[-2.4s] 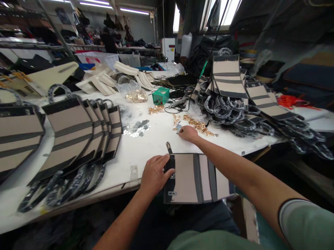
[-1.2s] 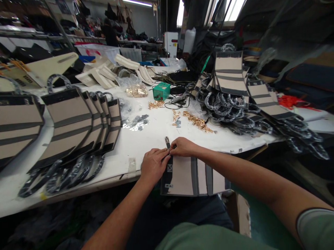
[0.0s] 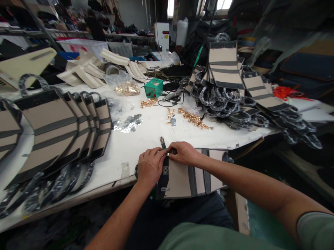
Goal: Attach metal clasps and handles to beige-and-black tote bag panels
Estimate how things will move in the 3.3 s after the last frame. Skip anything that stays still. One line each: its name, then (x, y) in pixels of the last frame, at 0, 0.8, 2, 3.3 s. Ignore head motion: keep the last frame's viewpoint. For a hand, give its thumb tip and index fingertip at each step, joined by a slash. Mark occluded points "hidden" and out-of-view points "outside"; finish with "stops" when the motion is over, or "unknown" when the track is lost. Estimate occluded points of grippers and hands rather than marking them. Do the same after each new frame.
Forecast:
right hand: (170, 156)/(168, 153) (169, 155)/(169, 153) (171, 156)/(169, 155) (165, 140)/(167, 149)

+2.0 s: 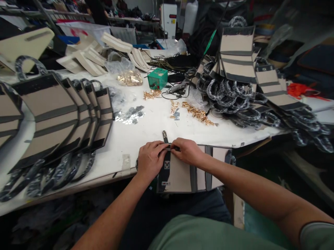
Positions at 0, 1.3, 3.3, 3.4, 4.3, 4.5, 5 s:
small dark-handled hand tool: hidden (175, 140) hidden hidden (165, 136) hidden hidden
right hand: (173, 150)/(171, 149) (169, 135)/(170, 144) (148, 129)/(157, 141) (154, 127)/(161, 140) (155, 124)/(162, 138) (156, 124)/(164, 137) (160, 123)/(167, 137)

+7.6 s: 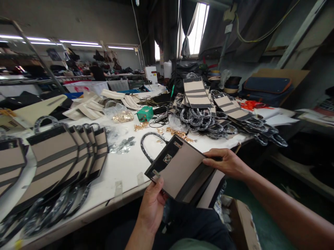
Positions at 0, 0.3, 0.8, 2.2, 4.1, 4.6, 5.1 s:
beige-and-black tote bag panel: (192, 178) (181, 175) (176, 181) outside hidden hidden outside
beige-and-black tote bag panel: (53, 163) (53, 163) (53, 163) (53, 163) hidden hidden (131, 227)
narrow metal clasp plate: (177, 144) (177, 137) (171, 136) outside hidden hidden hidden
left hand: (164, 179)/(164, 172) (149, 172)/(152, 162) (138, 168)/(146, 157) outside unknown
right hand: (204, 162)/(201, 160) (201, 162)/(200, 165) (198, 163)/(194, 168) (103, 184)/(106, 187) unknown

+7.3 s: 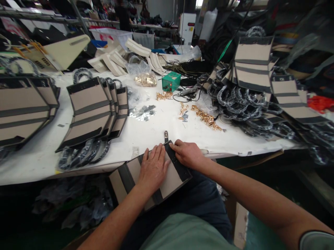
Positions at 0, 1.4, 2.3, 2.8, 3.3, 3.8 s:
narrow metal clasp plate: hidden (184, 119) (165, 147) stops
left hand: (168, 160)/(165, 147) (165, 161)/(165, 147) (165, 158)/(165, 147) (164, 152)/(166, 147) (165, 150)/(167, 149) (165, 149)/(166, 147)
right hand: (176, 152)/(169, 145) (186, 121)/(185, 121) (169, 147)/(166, 150) (168, 146)/(167, 147) (169, 130)/(171, 134) (178, 116)/(177, 126)

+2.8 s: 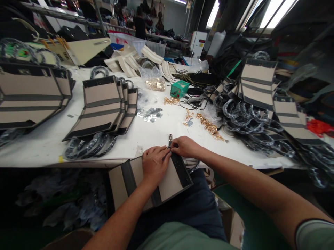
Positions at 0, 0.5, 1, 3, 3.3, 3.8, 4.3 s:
small dark-handled hand tool: hidden hidden (180, 142) (176, 138) (177, 137) (175, 132) hidden
right hand: (173, 149)/(172, 149) (178, 132)/(178, 137) (188, 120)/(185, 130) (166, 133)/(173, 143) (173, 129)/(177, 140) (164, 128)/(170, 136) (153, 121)/(151, 119)

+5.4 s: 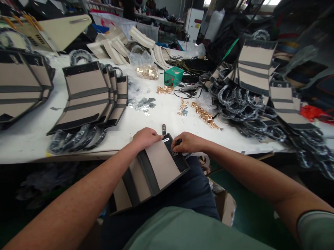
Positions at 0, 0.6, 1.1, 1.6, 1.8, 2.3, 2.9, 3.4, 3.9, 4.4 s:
beige-and-black tote bag panel: (148, 174) (148, 173) (147, 169) (146, 169) (146, 168) (146, 166) (145, 165) (144, 168) stops
left hand: (163, 137)/(157, 141) (162, 137)/(157, 138) (173, 168)/(174, 154) (177, 181)/(174, 154) (177, 179)/(173, 154) (178, 179)/(175, 154) (177, 179)/(175, 155) (175, 180)/(172, 153) stops
right hand: (176, 151)/(173, 150) (174, 151)/(171, 150) (173, 151)/(172, 150) (174, 150)/(172, 149) (176, 146)/(173, 146) (189, 124)/(187, 133) (194, 124)/(191, 133) (168, 136)/(172, 146) (176, 129)/(177, 142) (161, 140)/(169, 151)

